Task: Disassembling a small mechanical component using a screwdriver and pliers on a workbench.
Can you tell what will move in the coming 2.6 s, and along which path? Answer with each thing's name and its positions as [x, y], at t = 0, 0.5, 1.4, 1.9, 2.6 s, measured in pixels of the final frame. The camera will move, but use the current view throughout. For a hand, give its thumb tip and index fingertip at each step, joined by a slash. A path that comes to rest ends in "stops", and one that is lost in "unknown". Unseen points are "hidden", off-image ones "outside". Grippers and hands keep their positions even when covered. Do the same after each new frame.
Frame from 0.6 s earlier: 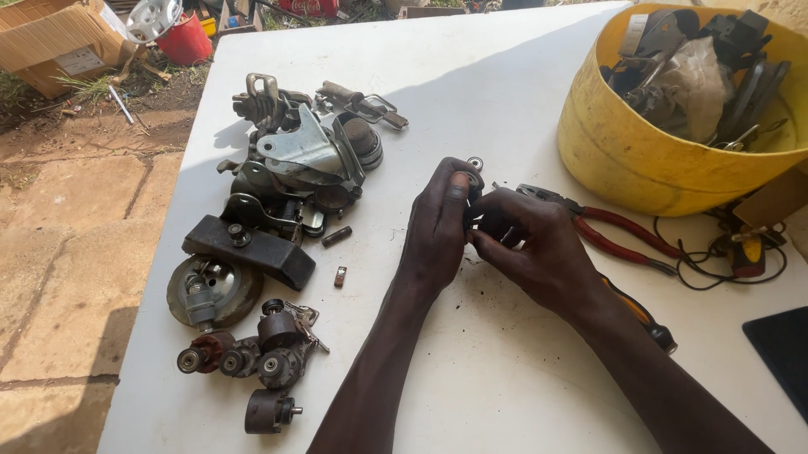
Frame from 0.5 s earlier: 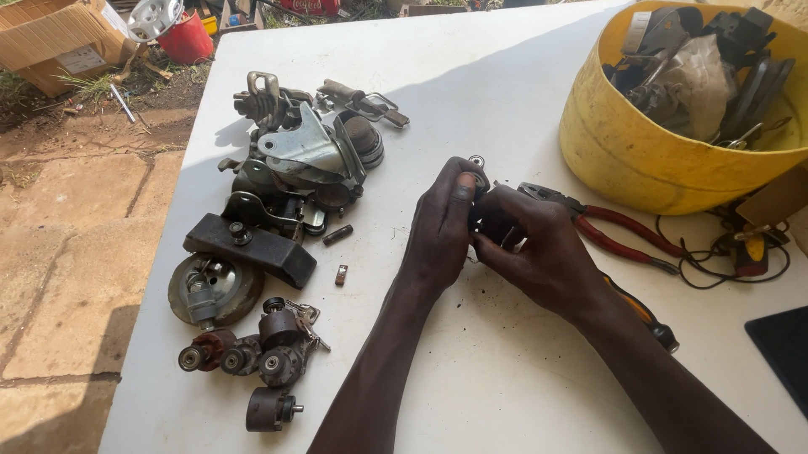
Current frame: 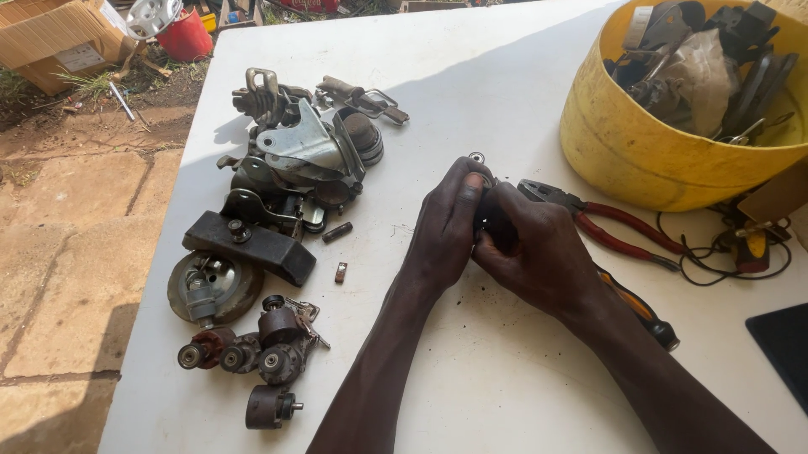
small dark mechanical component: [484, 206] [467, 206] [470, 213] [479, 211] [468, 212]
left hand: [469, 170]/[492, 186] [452, 167]/[479, 182] [476, 186]/[497, 162] [483, 183]/[500, 163] [457, 166]/[481, 156]
right hand: [483, 233]/[482, 215] [508, 203]/[491, 193] [504, 187]/[492, 182] [489, 196]/[481, 200] [507, 188]/[490, 189]

